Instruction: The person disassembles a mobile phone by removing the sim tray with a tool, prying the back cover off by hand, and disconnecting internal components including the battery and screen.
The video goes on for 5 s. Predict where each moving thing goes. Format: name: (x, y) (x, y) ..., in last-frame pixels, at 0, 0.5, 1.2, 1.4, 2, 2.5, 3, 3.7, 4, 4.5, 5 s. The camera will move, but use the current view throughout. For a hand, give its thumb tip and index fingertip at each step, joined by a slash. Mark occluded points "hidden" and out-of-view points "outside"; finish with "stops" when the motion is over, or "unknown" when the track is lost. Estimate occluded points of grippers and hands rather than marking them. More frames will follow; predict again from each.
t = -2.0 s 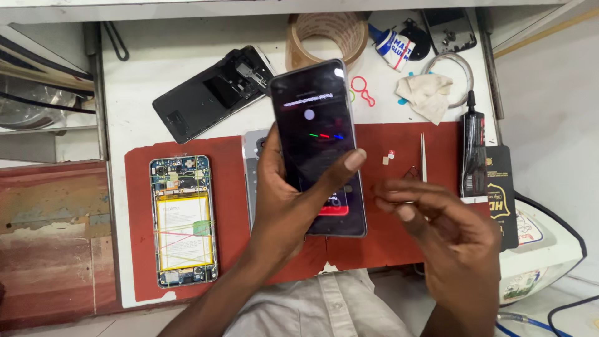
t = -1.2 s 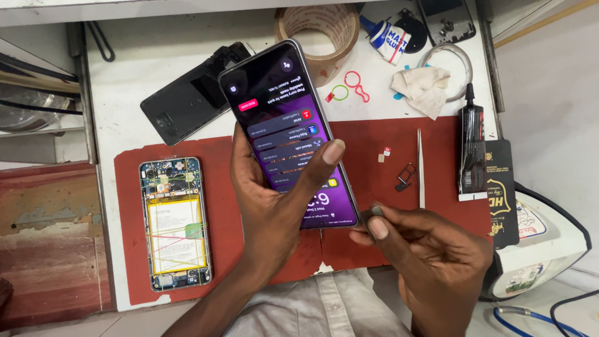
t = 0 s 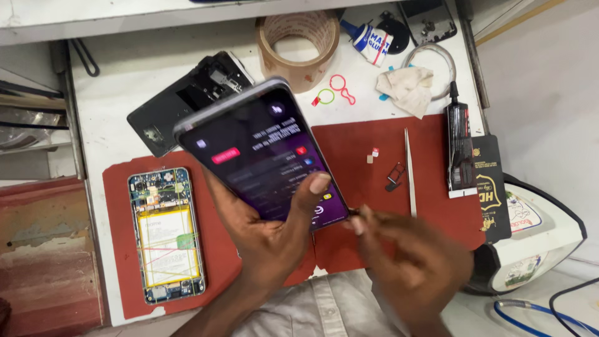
smartphone with black screen: (264, 154) (268, 159) (275, 162) (280, 165) (279, 165) (272, 162) (285, 177) (298, 195) (313, 200) (318, 208) (319, 213)
small metal pry blade: (354, 213) (365, 220) (364, 218) (360, 217) (358, 214) (365, 228) (346, 190) (350, 192) (360, 210) (365, 187) (371, 196)
left hand: (317, 178)/(245, 138) (314, 177)/(248, 140) (321, 180)/(260, 141) (327, 184)/(269, 147) (321, 180)/(285, 153) (306, 169)/(260, 141) (317, 177)/(282, 149) (331, 194)/(303, 171) (343, 198)/(320, 171) (345, 206)/(326, 179) (353, 224)/(334, 189)
right hand: (360, 220)/(370, 220) (372, 227)/(379, 217) (368, 223)/(376, 217) (361, 223)/(370, 220) (366, 225)/(372, 215) (367, 230)/(380, 225) (355, 201)/(363, 181) (358, 204)/(360, 188) (368, 212)/(379, 205) (374, 191)/(384, 179) (381, 195)/(388, 183)

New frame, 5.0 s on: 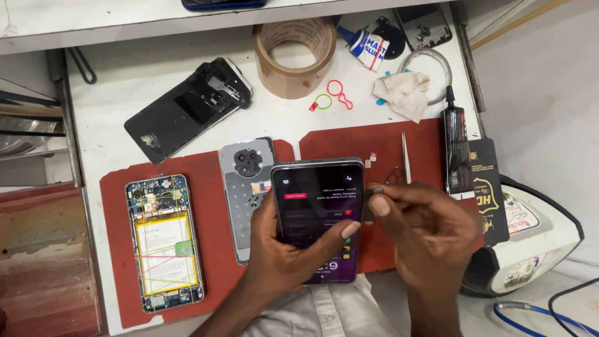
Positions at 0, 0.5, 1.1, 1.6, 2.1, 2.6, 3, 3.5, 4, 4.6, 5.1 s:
smartphone with black screen: (318, 217) (324, 219) (327, 224) (335, 227) (341, 239) (343, 244) (338, 242) (337, 241) (337, 237) (346, 240) (337, 235)
small metal pry blade: (370, 199) (398, 190) (383, 196) (395, 206) (430, 221) (402, 225) (402, 227) (402, 231) (390, 223) (403, 232) (373, 205)
left hand: (351, 227)/(333, 192) (349, 226)/(332, 194) (358, 238)/(347, 197) (353, 252)/(342, 217) (354, 272)/(339, 228) (347, 276)/(330, 229) (345, 274)/(331, 229) (344, 274)/(329, 222) (337, 265)/(328, 226) (347, 279)/(339, 230) (340, 272)/(330, 216)
right hand: (379, 199)/(386, 187) (415, 191)/(424, 179) (390, 189)/(405, 189) (402, 201)/(420, 197) (432, 216)/(443, 203) (411, 218)/(431, 203) (412, 221)/(430, 205) (406, 237)/(416, 227) (391, 244)/(387, 224) (407, 229)/(423, 214) (381, 206)/(395, 189)

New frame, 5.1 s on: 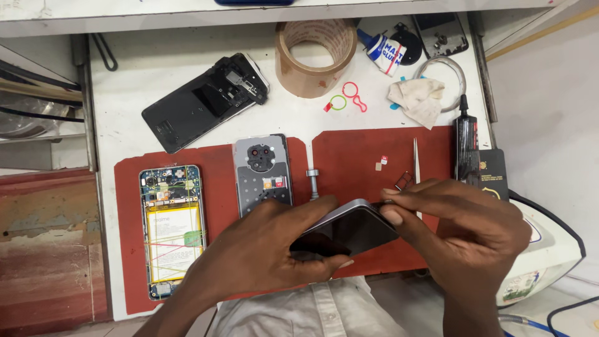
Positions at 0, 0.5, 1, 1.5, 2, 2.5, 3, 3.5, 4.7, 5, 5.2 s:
smartphone with black screen: (344, 232) (343, 232) (339, 228) (351, 244) (338, 238) (353, 176) (288, 175) (280, 167) (274, 171) (279, 172) (281, 172)
small metal pry blade: (382, 205) (385, 209) (372, 208) (381, 224) hidden hidden hidden (362, 215) (349, 221) (361, 214) (344, 207)
left hand: (347, 269)/(337, 214) (345, 274)/(334, 216) (336, 258)/(337, 202) (344, 280)/(346, 221) (333, 279)/(327, 210) (283, 247)/(248, 136) (305, 172)/(276, 152) (300, 151)/(266, 142) (316, 164)/(270, 142) (300, 161)/(267, 139) (308, 163)/(272, 139)
right hand: (389, 206)/(404, 190) (392, 212)/(406, 196) (376, 206)/(390, 204) (386, 222)/(391, 212) (414, 195)/(404, 188) (402, 194)/(425, 179) (365, 219)/(365, 205) (372, 217)/(372, 197) (359, 229)/(363, 215) (371, 216)/(377, 205) (356, 213)/(365, 201)

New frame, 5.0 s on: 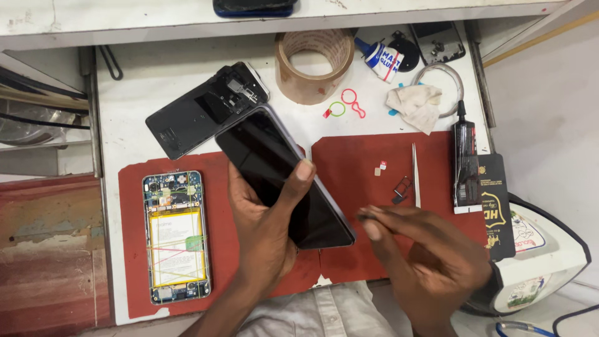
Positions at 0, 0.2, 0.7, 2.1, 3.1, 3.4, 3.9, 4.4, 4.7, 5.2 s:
smartphone with black screen: (284, 178) (285, 178) (285, 184) (296, 190) (301, 198) (290, 190) (293, 196) (291, 196) (288, 201) (293, 202)
small metal pry blade: (363, 218) (347, 211) (340, 203) (345, 186) (344, 182) (355, 201) (364, 213) (361, 215) (358, 221) (354, 190)
left hand: (304, 167)/(272, 145) (312, 169)/(276, 146) (326, 178)/(284, 154) (317, 172)/(298, 152) (322, 178)/(305, 154) (302, 165)/(292, 154) (305, 171)/(296, 161) (338, 206)/(304, 170) (333, 207)/(295, 172) (341, 209)/(305, 170)
right hand: (373, 221)/(379, 209) (358, 217)/(367, 205) (351, 212)/(355, 197) (355, 190)/(365, 174) (356, 182)/(371, 163) (365, 202)/(354, 185) (341, 221)/(344, 212) (340, 206)/(344, 209) (336, 208)/(340, 211) (362, 188)/(371, 170)

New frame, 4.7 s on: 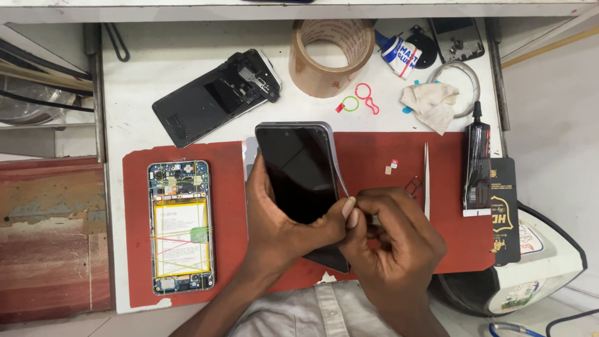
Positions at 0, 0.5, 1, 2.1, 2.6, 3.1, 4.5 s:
smartphone with black screen: (302, 195) (308, 196) (313, 198) (317, 203) (325, 205) (327, 209) (349, 220)
small metal pry blade: (374, 220) (374, 188) (366, 188) (389, 188) (377, 182) (386, 191) hidden
left hand: (350, 204)/(312, 165) (358, 207)/(322, 163) (359, 212)/(329, 167) (365, 219)/(325, 167) (372, 223)/(340, 166) (374, 229)/(323, 164) (369, 244)/(325, 189)
right hand: (352, 205)/(355, 208) (383, 187)/(393, 168) (376, 181)/(389, 164) (397, 177)/(408, 169) (389, 176)/(406, 164) (386, 198)/(403, 194) (436, 241)/(426, 237)

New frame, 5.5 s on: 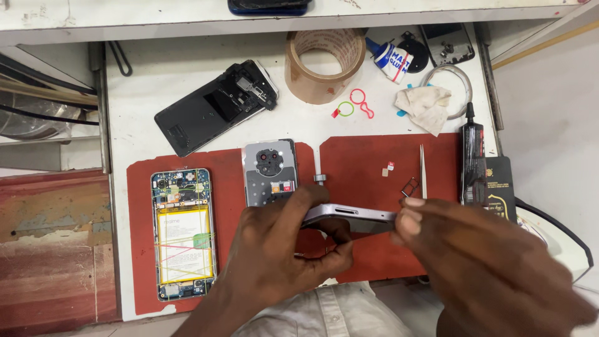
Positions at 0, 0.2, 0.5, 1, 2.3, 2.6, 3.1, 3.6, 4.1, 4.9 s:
smartphone with black screen: (342, 227) (345, 224) (356, 230) (365, 228) (257, 212) (264, 218) (278, 221) (290, 221) (297, 224) (288, 227)
small metal pry blade: hidden hidden (398, 224) (399, 216) (380, 217) (369, 217) hidden hidden hidden hidden
lavender phone back frame: hidden hidden hidden hidden (269, 212) (283, 216) (304, 206) (319, 196) (332, 200) (350, 198)
left hand: (346, 243)/(328, 201) (344, 237)/(324, 200) (344, 243)/(340, 201) (343, 243)/(356, 162) (230, 207)/(310, 142) (257, 216)/(284, 122) (266, 220)/(276, 123) (309, 222)/(285, 129) (316, 232)/(294, 133) (278, 228)/(291, 158)
right hand: (418, 233)/(411, 219) (406, 239)/(400, 221) (403, 217)/(416, 197) (412, 203)/(431, 194) (372, 221)/(373, 206) (364, 222)/(371, 170) (304, 267)/(326, 169) (308, 216)/(306, 185) (312, 211)/(317, 194) (384, 180)/(377, 150)

